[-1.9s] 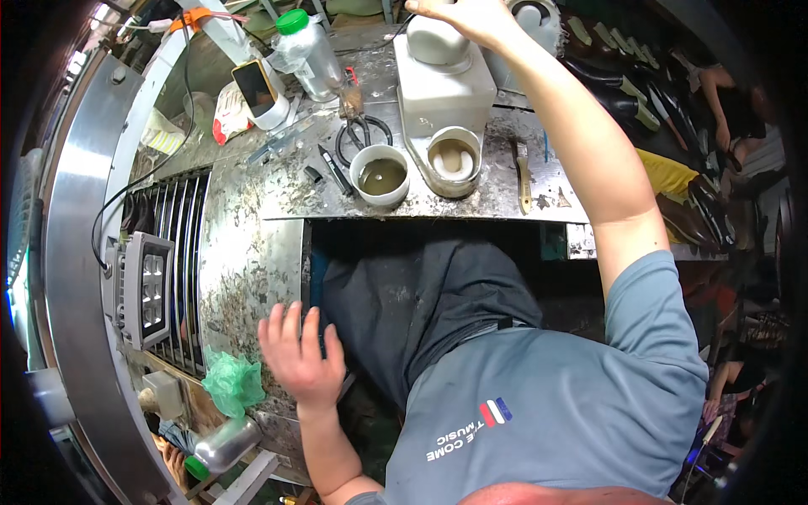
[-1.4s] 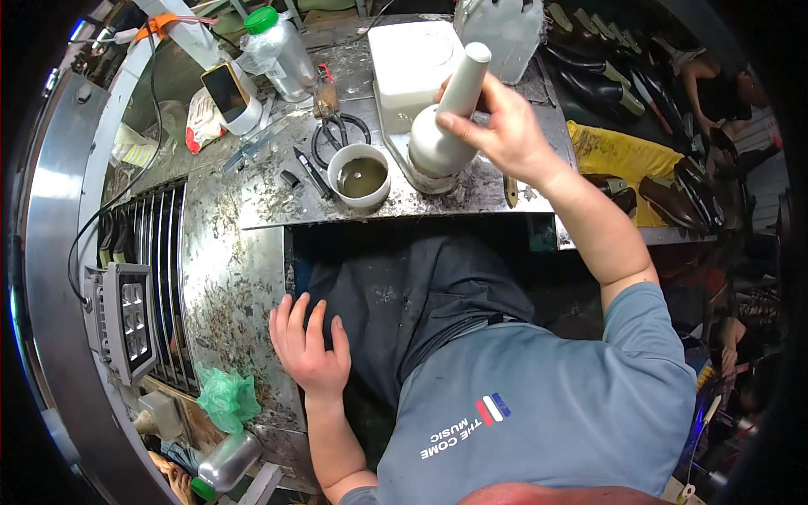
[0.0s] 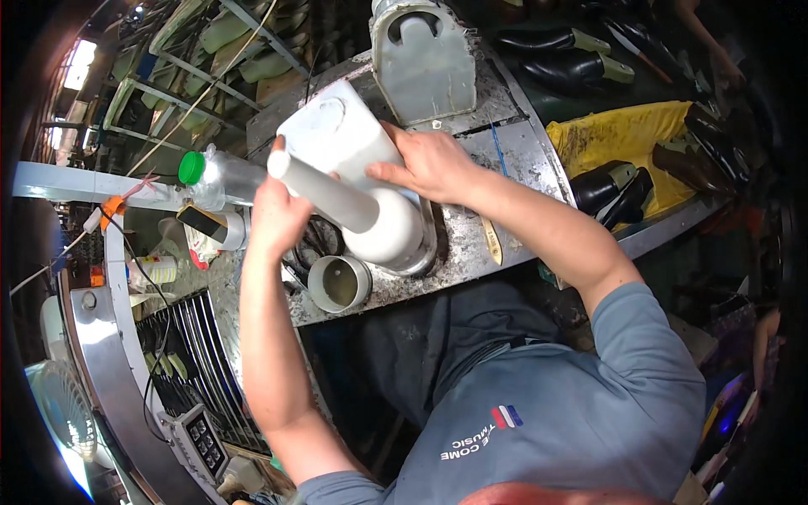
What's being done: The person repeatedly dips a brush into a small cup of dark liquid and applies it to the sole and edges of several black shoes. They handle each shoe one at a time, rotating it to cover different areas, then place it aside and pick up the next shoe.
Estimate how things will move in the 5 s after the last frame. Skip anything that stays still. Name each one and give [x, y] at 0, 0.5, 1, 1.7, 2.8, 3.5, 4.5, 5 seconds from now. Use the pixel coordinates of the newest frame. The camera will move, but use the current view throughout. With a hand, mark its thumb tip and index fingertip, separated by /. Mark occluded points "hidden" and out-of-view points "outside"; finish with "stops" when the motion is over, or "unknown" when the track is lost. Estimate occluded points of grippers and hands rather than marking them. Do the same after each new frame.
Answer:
white conical dispenser cap: [360, 217] [307, 116] [278, 78] [274, 60] stops
white plastic glue dispenser: [347, 158] [346, 149] [324, 127] stops
small white cup of dark liquid: [340, 284] [340, 284] [340, 284] [340, 284] [370, 262] [398, 251] stops
left hand: [330, 179]/[280, 140] [284, 109]/[280, 108] [272, 123]/[290, 114] [227, 214]/[252, 193] [247, 217]/[218, 206] [267, 163]/[261, 172] [216, 181]/[213, 175] [210, 204]/[202, 200]
right hand: [367, 171]/[377, 129] [340, 94]/[345, 104] [328, 83]/[322, 91] [377, 265]/[358, 198] [391, 279]/[355, 222] [418, 271]/[392, 211] [442, 284]/[444, 218] [601, 231]/[629, 194]

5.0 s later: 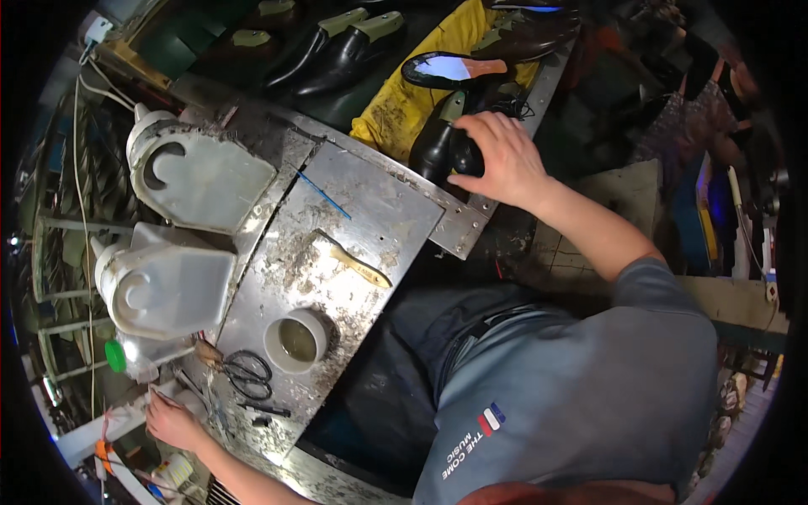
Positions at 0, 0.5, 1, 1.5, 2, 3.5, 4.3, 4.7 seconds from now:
brush with pale wooden handle: [352, 259] [352, 259] [352, 259] [352, 259] [349, 261] [299, 326] [294, 342] [309, 370]
black leather shoe: [468, 141] [472, 117] [498, 235] [415, 441] [423, 428] [417, 488] [410, 497] [411, 497]
left hand: [160, 395]/[153, 394] [309, 475]/[320, 457] [456, 449]/[361, 418] [446, 486]/[381, 431] [438, 469]/[408, 432] [405, 504]/outside outside outside
right hand: [462, 177]/[460, 125] [482, 87]/[481, 45] [621, 216]/[482, 63] [342, 280]/[311, 267] [348, 247]/[331, 254] [298, 340]/[286, 328] [296, 354]/[280, 346] [312, 382]/[295, 373]

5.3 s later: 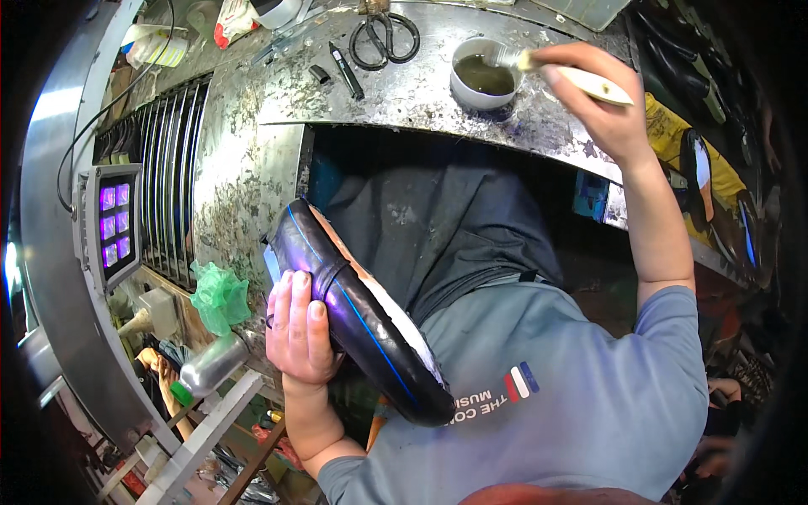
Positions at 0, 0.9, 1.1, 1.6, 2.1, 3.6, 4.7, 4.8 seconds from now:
brush with pale wooden handle: [562, 74] [400, 182] [390, 177] [442, 196] [485, 235] [420, 238] [437, 234] [449, 202]
black leather shoe: [360, 312] [347, 309] [346, 308] [341, 302] [340, 299] [318, 279] [345, 297] [345, 295]
left hand: [334, 312]/[314, 298] [317, 325]/[316, 311] [318, 328]/[319, 315] [304, 300]/[304, 287] [324, 295]/[280, 255] [360, 340]/[337, 288] [305, 311]/[333, 267] [303, 310]/[330, 266]
right hand: [543, 80]/[537, 62] [369, 217]/[364, 206] [357, 214]/[356, 209] [396, 241]/[403, 238] [432, 282]/[426, 269] [331, 250]/[316, 241] [399, 248]/[390, 224] [408, 220]/[400, 188]

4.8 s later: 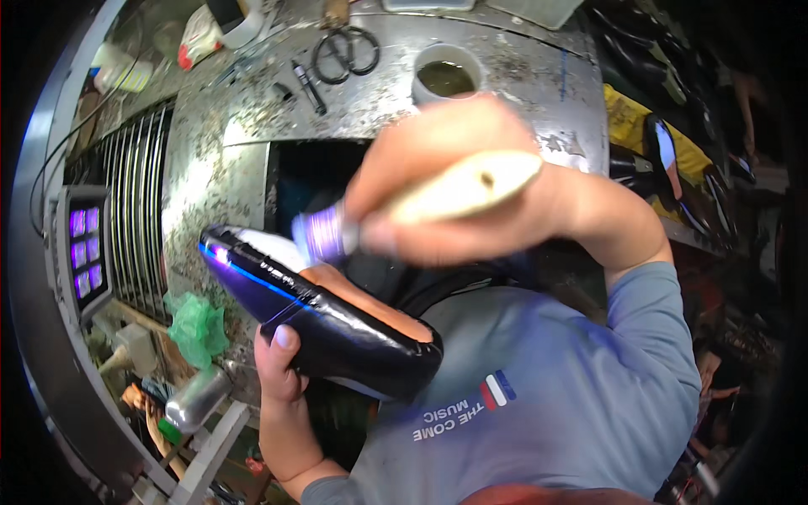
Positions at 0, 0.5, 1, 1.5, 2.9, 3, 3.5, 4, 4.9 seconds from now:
brush with pale wooden handle: [423, 205] [474, 67] [481, 63] [376, 245] [551, 367] [545, 361] [492, 350] [346, 271] [410, 186]
black leather shoe: [323, 313] [330, 307] [323, 307] [323, 306] [360, 382] [350, 380] [319, 399] [320, 374] [387, 307]
left hand: [282, 332]/[305, 286] [269, 324]/[285, 277] [273, 320]/[288, 274] [293, 325]/[308, 285] [272, 296]/[304, 259] [283, 297]/[313, 262] [352, 287]/[379, 263] [388, 292]/[419, 263] [373, 311]/[412, 283]
right hand: [385, 224]/[374, 193] [458, 70]/[460, 59] [459, 78]/[454, 59] [343, 282]/[333, 257] [429, 334]/[415, 313] [421, 339]/[405, 316] [383, 329]/[364, 310] [363, 312]/[340, 292] [390, 255]/[357, 224]

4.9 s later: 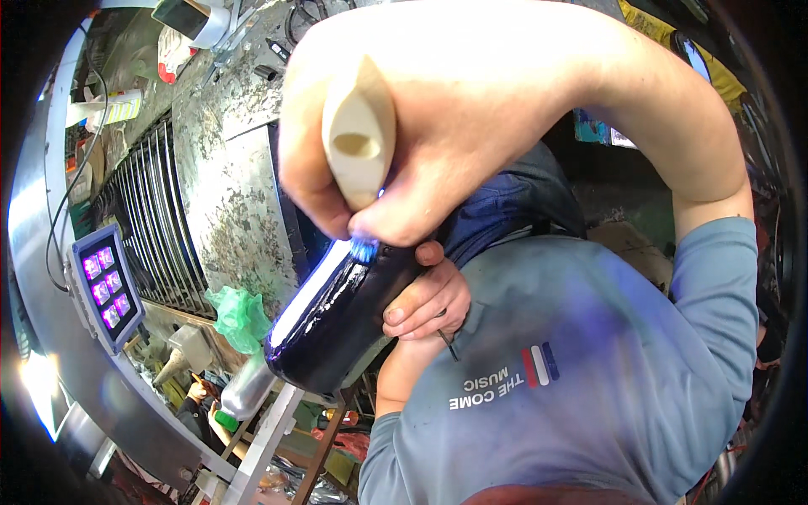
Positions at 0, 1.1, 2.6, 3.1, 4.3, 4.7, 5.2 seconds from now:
brush with pale wooden handle: [360, 151] [484, 75] [652, 48] hidden outside outside outside
black leather shoe: [347, 309] [185, 237] [155, 199] [137, 208] stops
black leather shoe: hidden [612, 7] [653, 95] hidden [378, 282] [358, 285] [353, 341]
left hand: [392, 283]/[424, 250] [188, 241]/[181, 244] [196, 227]/[172, 221] [399, 205]/[346, 130] [352, 306]/[373, 235] [357, 328]/[348, 259] [345, 297]/[286, 303]
right hand: [348, 243]/[307, 213] [494, 99]/[466, 76] [641, 74]/[650, 43] unknown

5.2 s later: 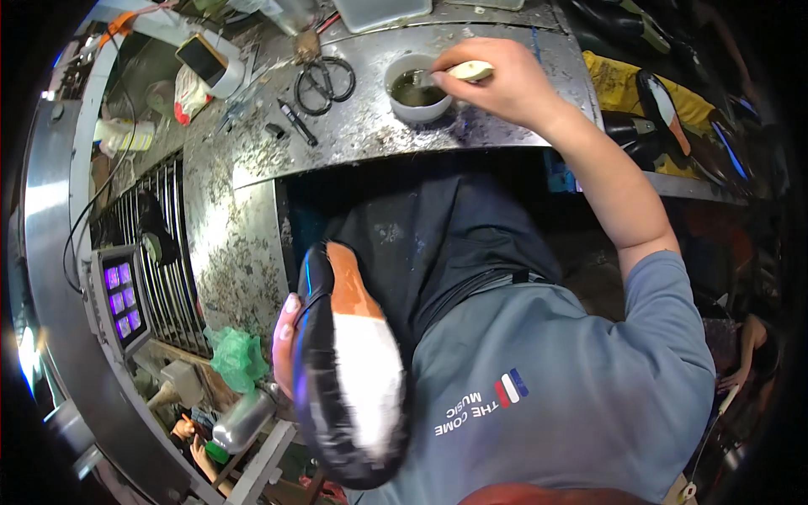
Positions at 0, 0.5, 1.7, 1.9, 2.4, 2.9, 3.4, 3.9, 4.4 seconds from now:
brush with pale wooden handle: [454, 73] [431, 217] [439, 256] [447, 259] [462, 264] [390, 242] [381, 256] [402, 276] [461, 43]
black leather shoe: [350, 364] [349, 349] [347, 328] [344, 329] [333, 320] [326, 311] [339, 318] [342, 320] [349, 326]
left hand: [342, 333]/[292, 332] [317, 356]/[310, 351] [313, 330]/[291, 307] [333, 335]/[285, 304] [361, 341]/[304, 300] [379, 362]/[330, 310] [342, 353]/[335, 306] [315, 334]/[334, 294] [289, 331]/[316, 300]
right hand: [440, 82]/[444, 70] [412, 245]/[395, 225] [388, 311]/[399, 297] [384, 320]/[391, 313] [354, 306]/[355, 298] [310, 283]/[310, 275] [330, 286]/[329, 276] [361, 298]/[357, 293] [438, 60]/[433, 47]

